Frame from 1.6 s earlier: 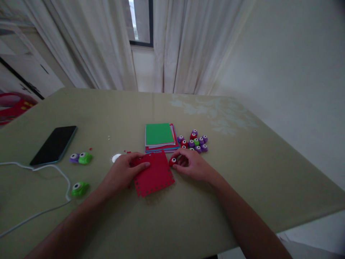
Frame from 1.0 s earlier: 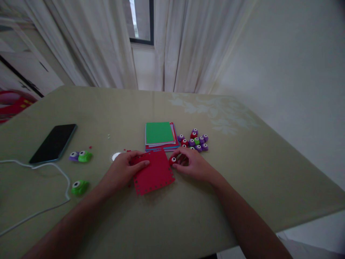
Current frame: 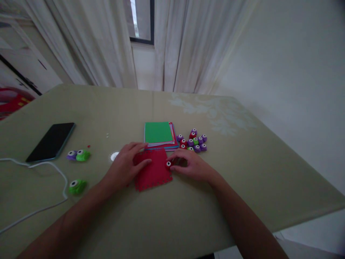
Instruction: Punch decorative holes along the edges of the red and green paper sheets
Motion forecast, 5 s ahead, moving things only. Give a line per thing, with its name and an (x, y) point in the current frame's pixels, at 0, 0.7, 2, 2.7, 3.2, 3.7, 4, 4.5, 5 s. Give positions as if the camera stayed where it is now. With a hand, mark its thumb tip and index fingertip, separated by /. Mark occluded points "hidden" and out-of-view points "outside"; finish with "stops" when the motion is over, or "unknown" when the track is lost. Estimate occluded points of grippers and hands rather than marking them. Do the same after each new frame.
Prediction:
left hand: (150, 157)/(149, 146) (155, 183)/(161, 164) (155, 182)/(161, 164) (155, 182)/(162, 165) (155, 183)/(164, 168) (157, 183)/(168, 169) (159, 185)/(168, 173) (159, 185)/(171, 177) (160, 185)/(172, 176)
right hand: (170, 168)/(167, 163) (169, 166)/(167, 163) (169, 167)/(168, 164) (171, 165)/(168, 162) (170, 166)/(169, 163) (169, 162)/(178, 166) stops

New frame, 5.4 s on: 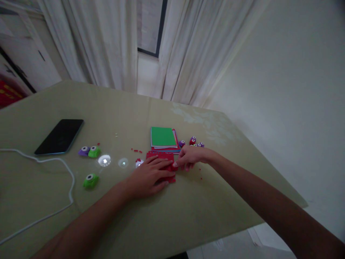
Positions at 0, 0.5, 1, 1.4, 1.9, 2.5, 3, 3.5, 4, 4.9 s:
red craft punch: (175, 167) (175, 167) (175, 167) (175, 167) (176, 168) (175, 167) (174, 167) (174, 166) (180, 159) (179, 160)
left hand: (166, 183)/(177, 176) (166, 182)/(176, 176) (165, 183)/(176, 176) (166, 182)/(176, 176) (166, 182)/(176, 177) (166, 182)/(177, 176) (166, 182)/(176, 177) (166, 183)/(176, 177) (165, 183)/(175, 176) (152, 163)/(144, 159)
right hand: (171, 169)/(181, 167) (172, 168)/(181, 169) (173, 167)/(181, 169) (173, 168)/(181, 169) (171, 169)/(181, 169) (172, 168)/(181, 168) (172, 168)/(180, 168) (173, 172)/(171, 162) (180, 162)/(177, 157) (179, 164)/(176, 160)

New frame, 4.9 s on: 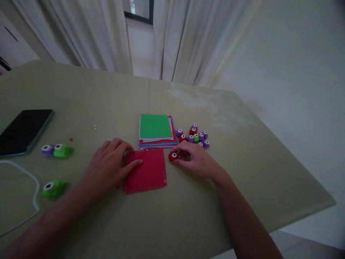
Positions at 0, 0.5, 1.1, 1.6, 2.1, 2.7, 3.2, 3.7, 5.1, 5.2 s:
red paper sheet with punched edges: (146, 170) (138, 177) (141, 166) (142, 165) (143, 166) (145, 167) stops
red craft punch: (174, 156) (171, 156) (170, 155) (168, 157) (168, 159) (165, 161) stops
left hand: (141, 160)/(132, 155) (136, 155)/(140, 154) (134, 145)/(135, 146) (134, 145)/(135, 146) (135, 145)/(136, 146) (139, 148)/(141, 143) (151, 181)/(156, 159) (151, 181)/(157, 159) (156, 180)/(169, 164) (157, 178)/(168, 164)
right hand: (173, 161)/(170, 156) (171, 161)/(170, 156) (170, 161)/(170, 154) (168, 162)/(168, 156) (168, 165)/(167, 157) (165, 166)/(164, 160) (166, 166)/(163, 159) (167, 167)/(164, 161) stops

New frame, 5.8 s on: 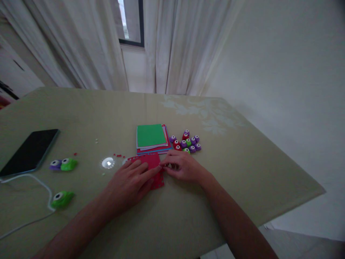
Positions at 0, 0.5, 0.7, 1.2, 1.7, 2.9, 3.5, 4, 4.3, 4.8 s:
left hand: (151, 178)/(160, 170) (148, 179)/(159, 171) (147, 179)/(159, 171) (143, 182)/(159, 171) (144, 180)/(159, 170) (142, 180)/(160, 167) (145, 177)/(156, 164) (152, 185)/(155, 163) stops
right hand: (163, 168)/(160, 168) (161, 168)/(159, 170) (162, 166)/(160, 171) (160, 167)/(161, 171) (161, 167)/(160, 171) (156, 170)/(160, 166) stops

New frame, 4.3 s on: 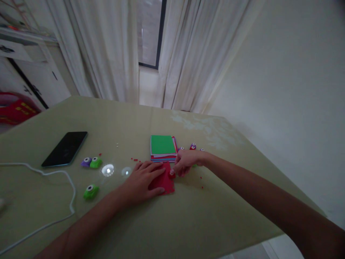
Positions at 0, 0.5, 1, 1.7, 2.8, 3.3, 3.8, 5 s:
red craft punch: (172, 175) (172, 175) (172, 175) (172, 173) (172, 172) (172, 170) (172, 170) (184, 164)
left hand: (164, 190)/(167, 170) (164, 190)/(167, 170) (164, 189)/(167, 170) (164, 190)/(169, 171) (172, 175)/(173, 172) (172, 169)/(173, 171) (172, 170)/(171, 172) (160, 184)/(162, 167)
right hand: (168, 177)/(176, 174) (169, 177)/(176, 174) (168, 177)/(176, 177) (167, 175)/(175, 177) (172, 174)/(175, 176) (176, 171)/(176, 176) (174, 172)/(176, 176) (183, 168)/(183, 164)

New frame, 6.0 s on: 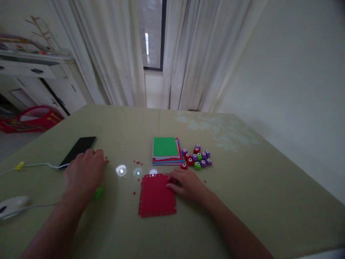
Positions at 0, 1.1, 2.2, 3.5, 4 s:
green craft punch: hidden (169, 182) (169, 178) (172, 176) (180, 162)
left hand: (105, 156)/(103, 160) (160, 185)/(169, 178) (166, 184)/(168, 176) (162, 180)/(164, 168) (152, 180)/(148, 177)
right hand: (169, 186)/(170, 183) (168, 189)/(166, 178) (166, 190)/(168, 174) (170, 185)/(171, 170) (179, 164)/(176, 157)

